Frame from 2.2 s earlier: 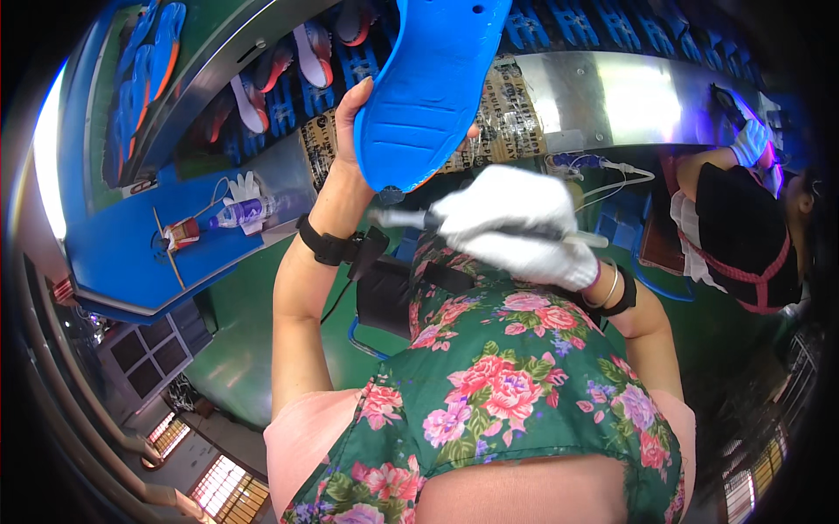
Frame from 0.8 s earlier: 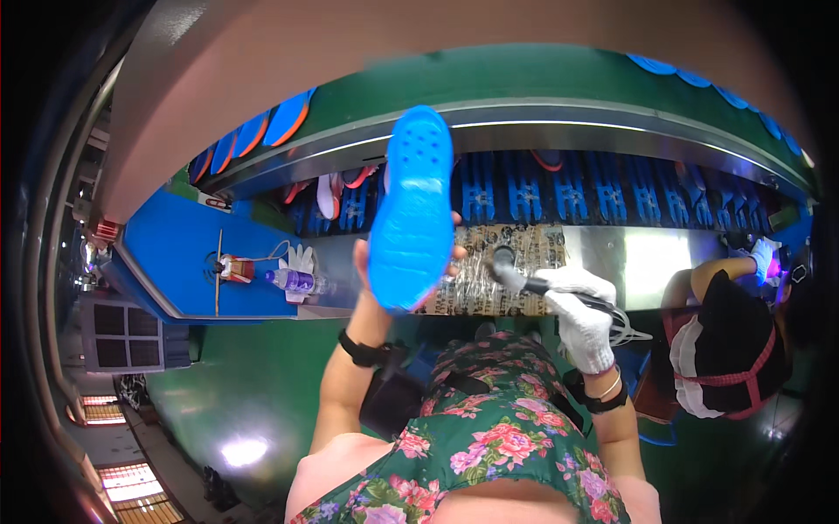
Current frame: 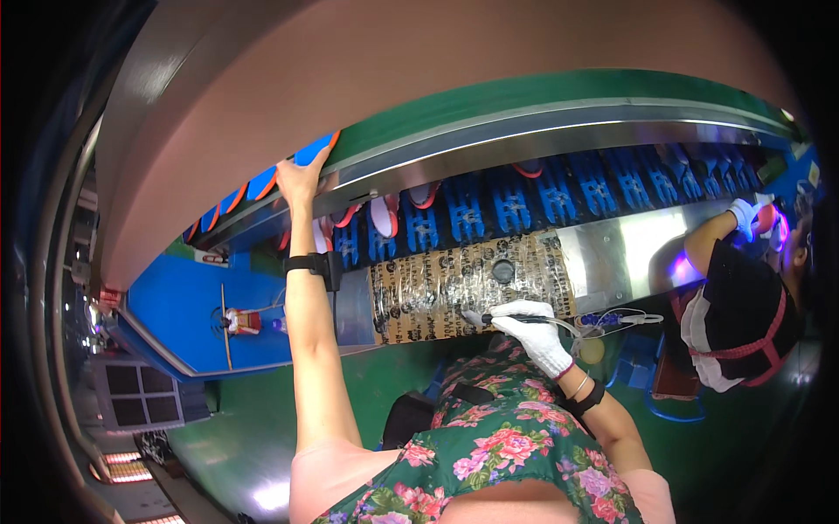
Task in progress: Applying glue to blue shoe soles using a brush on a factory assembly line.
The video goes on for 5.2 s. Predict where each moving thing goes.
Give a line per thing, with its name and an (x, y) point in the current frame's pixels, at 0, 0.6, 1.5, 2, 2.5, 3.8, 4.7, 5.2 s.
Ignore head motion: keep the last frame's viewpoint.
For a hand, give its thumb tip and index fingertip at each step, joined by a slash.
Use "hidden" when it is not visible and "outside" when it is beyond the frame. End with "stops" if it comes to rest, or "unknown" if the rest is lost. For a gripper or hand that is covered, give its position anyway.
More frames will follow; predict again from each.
blue shoe sole with orange edge: (315, 148) (317, 124) stops
blue shoe sole with orange edge: hidden hidden (488, 101) (524, 261) (535, 288) (497, 280) (471, 269) (477, 263)
glue brush with feed tube: (505, 318) (561, 311) (592, 315) (608, 285) (580, 260) (544, 311) (551, 329) (537, 363)
left hand: (329, 147)/(266, 143) (507, 86)/(484, 46) (470, 125)/(451, 109) (515, 263)/(531, 251) (475, 266)/(533, 249) (449, 268)/(492, 247) (412, 264)/(499, 258) (412, 250)/(498, 251)
right hand: (499, 320)/(496, 312) (553, 313)/(551, 306) (583, 314)/(582, 304) (611, 301)/(617, 287) (585, 281)/(585, 261) (542, 326)/(539, 314) (543, 346)/(543, 336) (531, 381)/(527, 371)

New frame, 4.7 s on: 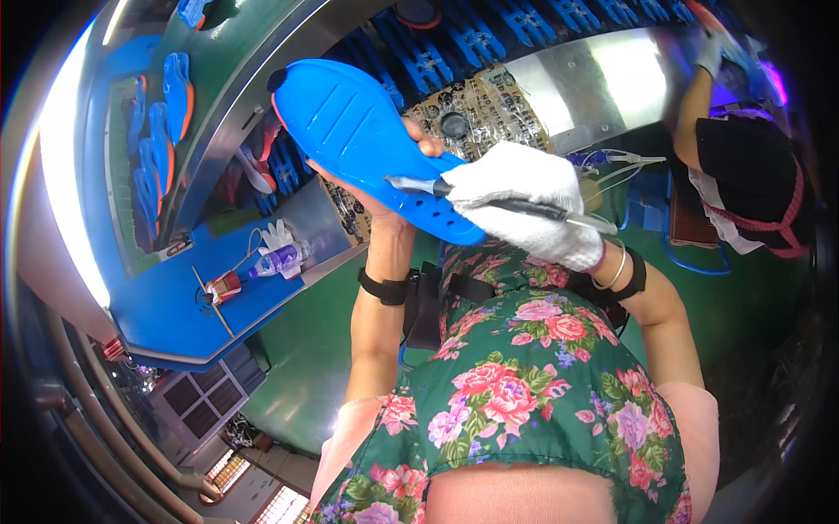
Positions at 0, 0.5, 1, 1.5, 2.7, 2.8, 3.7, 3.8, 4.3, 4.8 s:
blue shoe sole with orange edge: (371, 151) (377, 141) (391, 142) (420, 149) (455, 145) (453, 143) (438, 125) (433, 126) (405, 121) (386, 113)
glue brush with feed tube: (472, 196) (470, 243) (472, 254) (483, 241) (518, 156) (510, 150) (464, 147) (462, 149) (473, 123) (462, 189)
left hand: (305, 173)/(401, 126) (300, 159)/(397, 118) (310, 133)/(414, 103) (348, 115)/(431, 104) (402, 180)/(461, 141) (404, 175)/(461, 139) (396, 153)/(459, 116) (392, 155)/(455, 115) (363, 141)/(441, 94) (345, 141)/(437, 91)
right hand: (470, 221)/(460, 209) (472, 264)/(455, 257) (479, 271)/(464, 265) (484, 252)/(475, 245) (512, 172)/(507, 152) (509, 165)/(501, 145) (471, 141)/(450, 112) (473, 138)/(452, 108) (473, 158)/(461, 133) (457, 218)/(438, 211)

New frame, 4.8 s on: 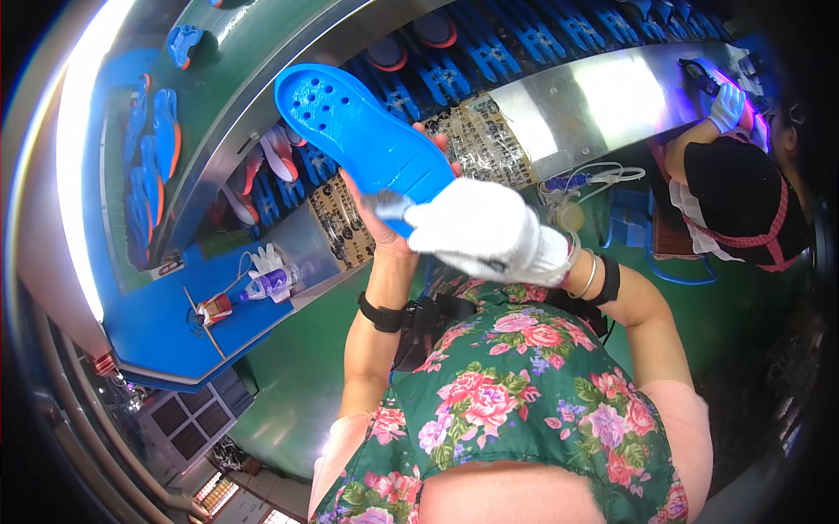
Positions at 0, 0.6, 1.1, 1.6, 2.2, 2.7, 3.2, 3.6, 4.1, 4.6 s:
blue shoe sole with orange edge: (371, 148) (377, 145) (392, 145) (409, 145) (383, 148) (406, 160) (364, 144) (325, 157) (178, 135) (185, 125)
glue brush with feed tube: (439, 220) (451, 230) (456, 270) (457, 275) (440, 254) (447, 147) (433, 277) (444, 248) (477, 187) (478, 200)
left hand: (333, 174)/(419, 127) (337, 175)/(425, 133) (336, 154)/(419, 123) (343, 141)/(419, 128) (329, 153)/(407, 128) (362, 170)/(425, 150) (310, 155)/(393, 121) (281, 178)/(351, 131) (157, 184)/(190, 120) (200, 161)/(163, 186)
right hand: (435, 247)/(417, 241) (454, 247)/(443, 240) (462, 288)/(449, 285) (472, 292)/(453, 289) (448, 267)/(443, 259) (445, 171)/(425, 168) (440, 287)/(429, 288) (456, 257)/(444, 243) (485, 189)/(478, 173) (478, 202)/(472, 190)

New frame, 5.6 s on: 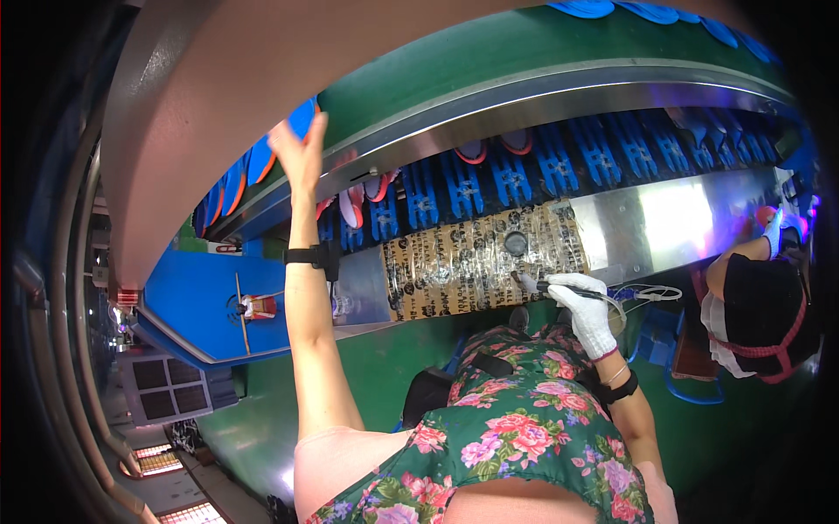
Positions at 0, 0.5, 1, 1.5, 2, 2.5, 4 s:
blue shoe sole with orange edge: (302, 121) (320, 118) (334, 117) (295, 132) stops
glue brush with feed tube: (554, 287) (571, 293) (567, 298) (542, 302) (547, 303) (546, 300) (552, 302)
left hand: (320, 118)/(274, 103) (387, 112)/(363, 58) (309, 74)/(294, 65) (289, 141)/(275, 143) (306, 136)/(290, 145) (300, 144)/(282, 143) (283, 138)/(259, 141)
right hand: (553, 291)/(551, 280) (567, 297)/(567, 287) (560, 306)/(559, 297) (542, 303)/(541, 295) (543, 304)/(543, 296) (542, 304)/(543, 295) (551, 305)/(552, 296)

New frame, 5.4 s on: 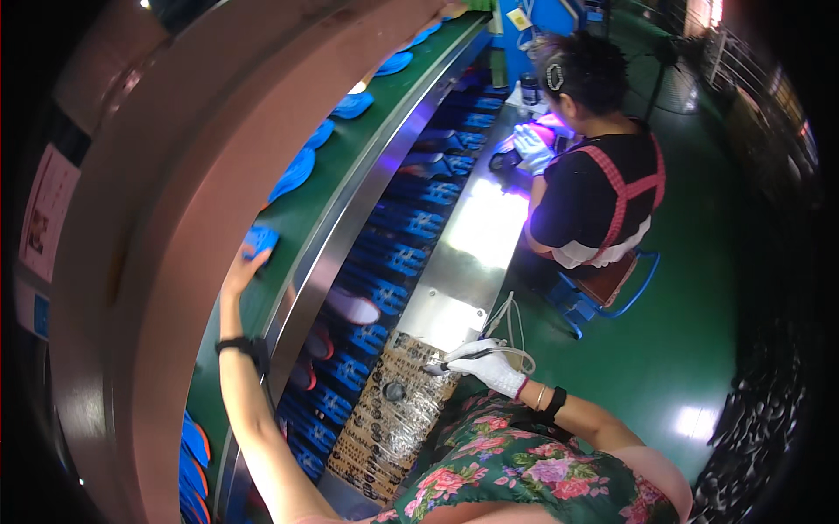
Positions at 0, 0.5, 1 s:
blue shoe sole with orange edge: (260, 242) (251, 377) (319, 399)
glue brush with feed tube: (459, 360) (444, 372) (424, 366)
left hand: (264, 254)/(250, 253) (259, 396)/(237, 388) (325, 409)/(318, 384)
right hand: (452, 365)/(448, 360) (434, 381)/(428, 375) (426, 367)/(415, 361)

